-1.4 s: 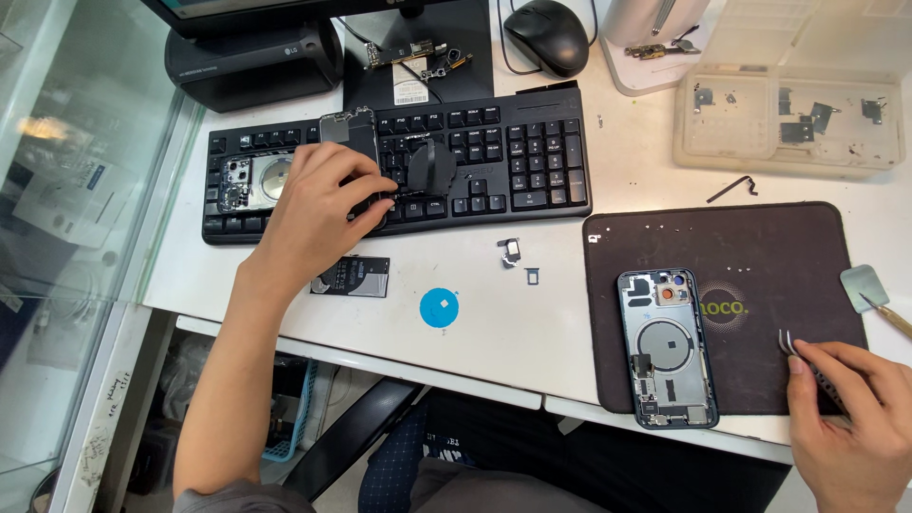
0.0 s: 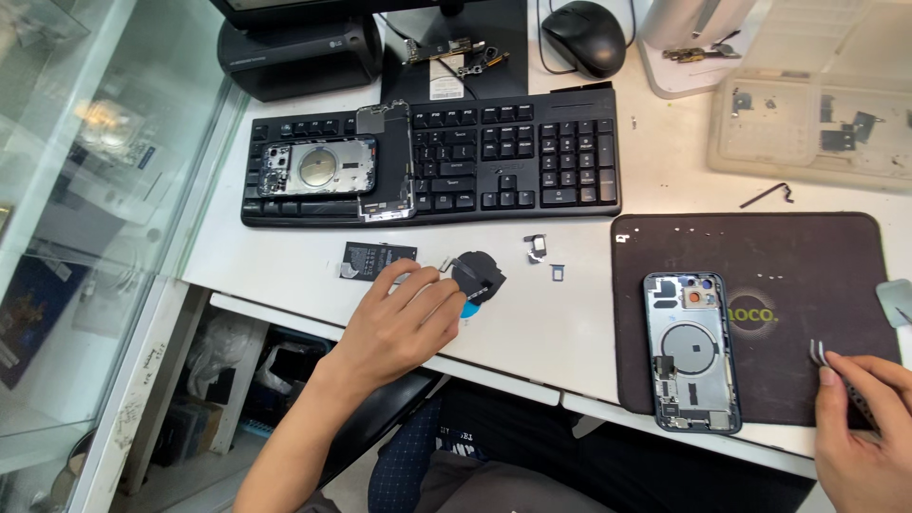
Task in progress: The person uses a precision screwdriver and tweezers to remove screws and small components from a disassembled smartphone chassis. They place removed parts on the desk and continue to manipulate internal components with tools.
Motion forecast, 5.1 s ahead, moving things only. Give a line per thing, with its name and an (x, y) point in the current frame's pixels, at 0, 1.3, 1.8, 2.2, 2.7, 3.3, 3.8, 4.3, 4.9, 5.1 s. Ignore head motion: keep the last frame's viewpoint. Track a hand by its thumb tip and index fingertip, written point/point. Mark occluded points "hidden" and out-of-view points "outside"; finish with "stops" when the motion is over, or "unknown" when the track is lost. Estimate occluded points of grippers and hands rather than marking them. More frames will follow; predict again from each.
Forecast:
curved metal tweezers: (841, 382) (891, 421) stops
small clear zip bag: hidden outside outside outside outside outside outside (671, 487) (656, 458) (642, 450)
small white paper label: hidden hidden hidden hidden hidden hidden outside (669, 448) (670, 452) (658, 445)
left hand: (452, 310)/(456, 298) (601, 481)/(602, 472) (673, 387)/(664, 376) (689, 380)/(678, 370) (694, 377)/(681, 367) (689, 376)/(675, 367) (684, 456)/(668, 442) (640, 454)/(639, 451) (628, 420)/(624, 422) (621, 416)/(617, 417)
right hand: (830, 385)/(831, 377) outside outside outside outside outside outside (686, 511)/(714, 498) outside/(719, 508) outside/(746, 506)

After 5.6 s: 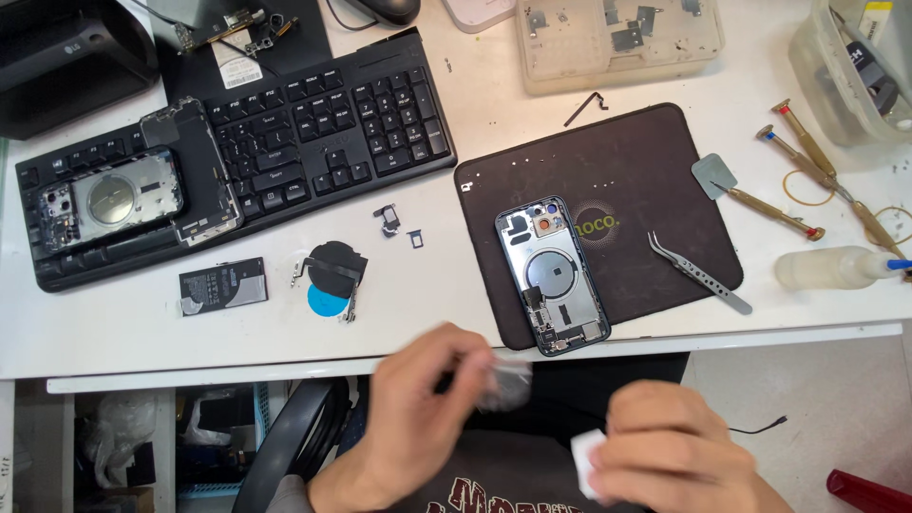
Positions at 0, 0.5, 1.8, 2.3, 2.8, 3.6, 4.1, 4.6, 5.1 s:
small clear zip bag: (504, 385) (530, 397) (550, 384) (511, 395) (501, 335) (450, 292) (416, 274) (416, 282) (416, 282)
dark SIM card tray: hidden hidden hidden hidden (475, 316) (431, 289) (459, 288) (437, 264) (415, 240)
left hand: (489, 362)/(490, 366) (524, 381)/(515, 375) (548, 427)/(543, 411) (526, 419)/(522, 415) (464, 329)/(474, 300) (416, 276)/(420, 267) (383, 271)/(385, 259) (385, 283)/(368, 257) (218, 260)/(193, 240)
right hand: (591, 472)/(595, 461) (630, 470)/(630, 424) (557, 433)/(565, 418) (542, 418)/(557, 412) (530, 350)/(519, 328) (472, 291)/(447, 287) (483, 280)/(445, 269) (488, 298)/(446, 250) (493, 301)/(454, 258)

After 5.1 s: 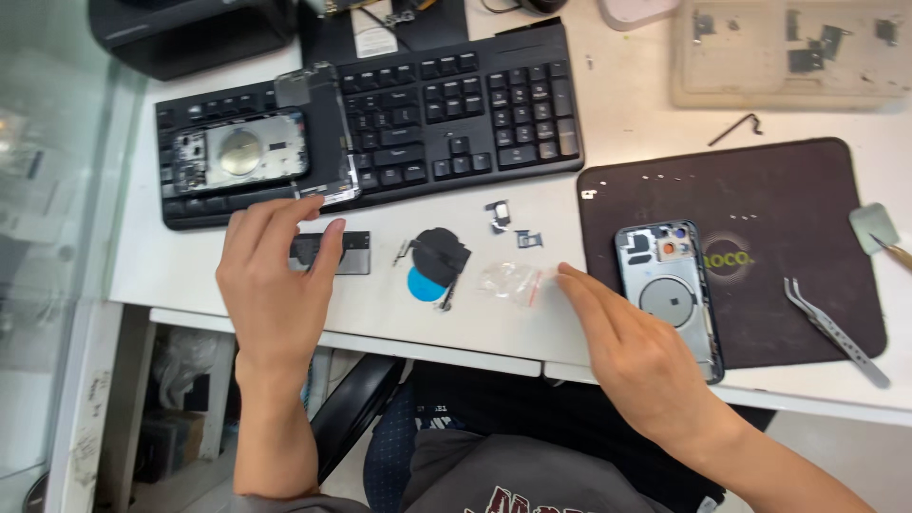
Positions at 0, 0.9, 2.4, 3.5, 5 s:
black wireless charging coil with flex cable: (439, 255) (439, 255) (456, 274) (449, 290) (482, 320)
left hand: (338, 224)/(321, 201) (282, 215)/(264, 191) (443, 311)/(436, 300) (425, 318)/(418, 309) (503, 324)/(498, 298)
right hand: (600, 320)/(572, 268) (594, 320)/(549, 266) (595, 334)/(585, 324) (545, 323)/(550, 289) (529, 328)/(526, 297)

